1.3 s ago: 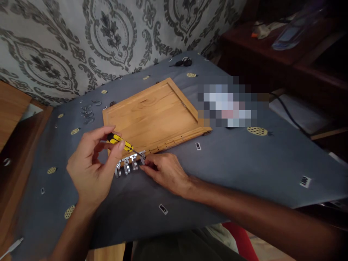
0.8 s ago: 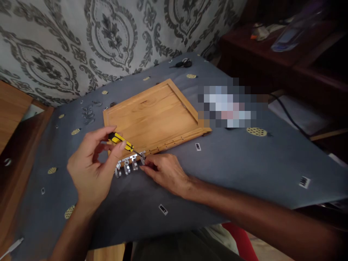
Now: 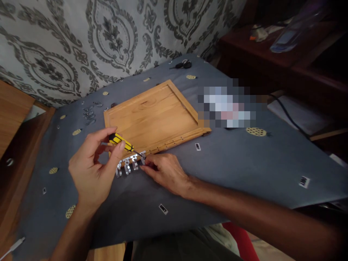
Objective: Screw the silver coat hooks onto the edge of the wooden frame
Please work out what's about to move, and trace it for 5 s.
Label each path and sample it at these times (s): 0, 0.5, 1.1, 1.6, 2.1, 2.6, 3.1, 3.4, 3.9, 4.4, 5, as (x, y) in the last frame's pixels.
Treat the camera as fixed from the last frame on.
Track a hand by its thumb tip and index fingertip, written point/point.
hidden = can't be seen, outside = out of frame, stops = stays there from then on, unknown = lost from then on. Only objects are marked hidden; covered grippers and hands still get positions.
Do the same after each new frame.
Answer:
left hand: (121, 142)/(116, 128) (121, 142)/(117, 129) (122, 144)/(115, 132) (123, 145)/(120, 132) (128, 145)/(123, 134) (125, 146)/(121, 127) (122, 143)/(122, 131) (121, 143)/(120, 130) (124, 145)/(122, 133) (122, 143)/(123, 133) (128, 146)/(121, 136)

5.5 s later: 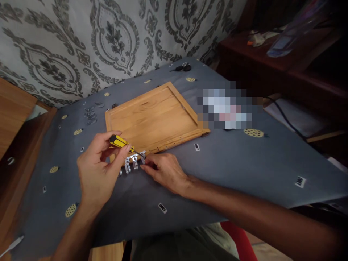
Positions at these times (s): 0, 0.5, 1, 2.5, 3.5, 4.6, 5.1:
left hand: (127, 144)/(122, 135) (133, 146)/(127, 145) (130, 145)/(127, 138) (133, 145)/(129, 142) (134, 146)/(127, 133) (131, 139)/(122, 148) (131, 141)/(124, 146)

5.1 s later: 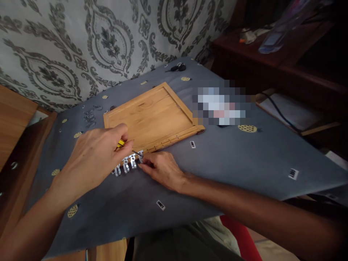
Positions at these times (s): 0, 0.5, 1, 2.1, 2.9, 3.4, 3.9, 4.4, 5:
left hand: (127, 141)/(121, 146) (130, 139)/(121, 145) (131, 141)/(123, 144) (126, 142)/(124, 145) (127, 143)/(124, 144) (129, 143)/(125, 143) (128, 143)/(127, 141) stops

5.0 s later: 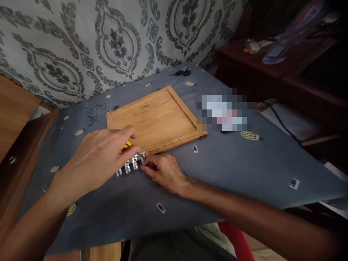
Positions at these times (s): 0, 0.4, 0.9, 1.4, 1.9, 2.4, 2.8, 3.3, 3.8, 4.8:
left hand: (135, 145)/(132, 141) (136, 143)/(133, 140) (132, 143)/(133, 140) (138, 144)/(131, 140) (133, 144)/(133, 142) (139, 146)/(132, 139) (135, 145)/(134, 140) (140, 145)/(131, 147) stops

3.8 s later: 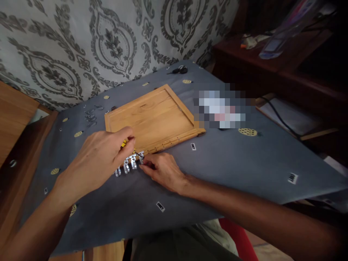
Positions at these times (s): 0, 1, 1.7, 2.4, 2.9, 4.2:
left hand: (131, 141)/(126, 149) (132, 139)/(127, 148) (139, 138)/(130, 145) (130, 136)/(131, 137) (139, 139)/(131, 143) (136, 138)/(133, 135)

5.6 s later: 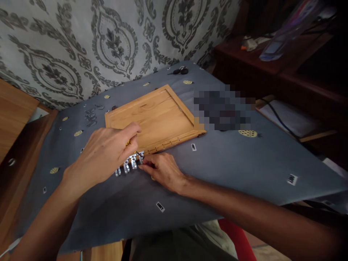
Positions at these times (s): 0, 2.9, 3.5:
yellow and black screwdriver: (128, 144) hidden (134, 150)

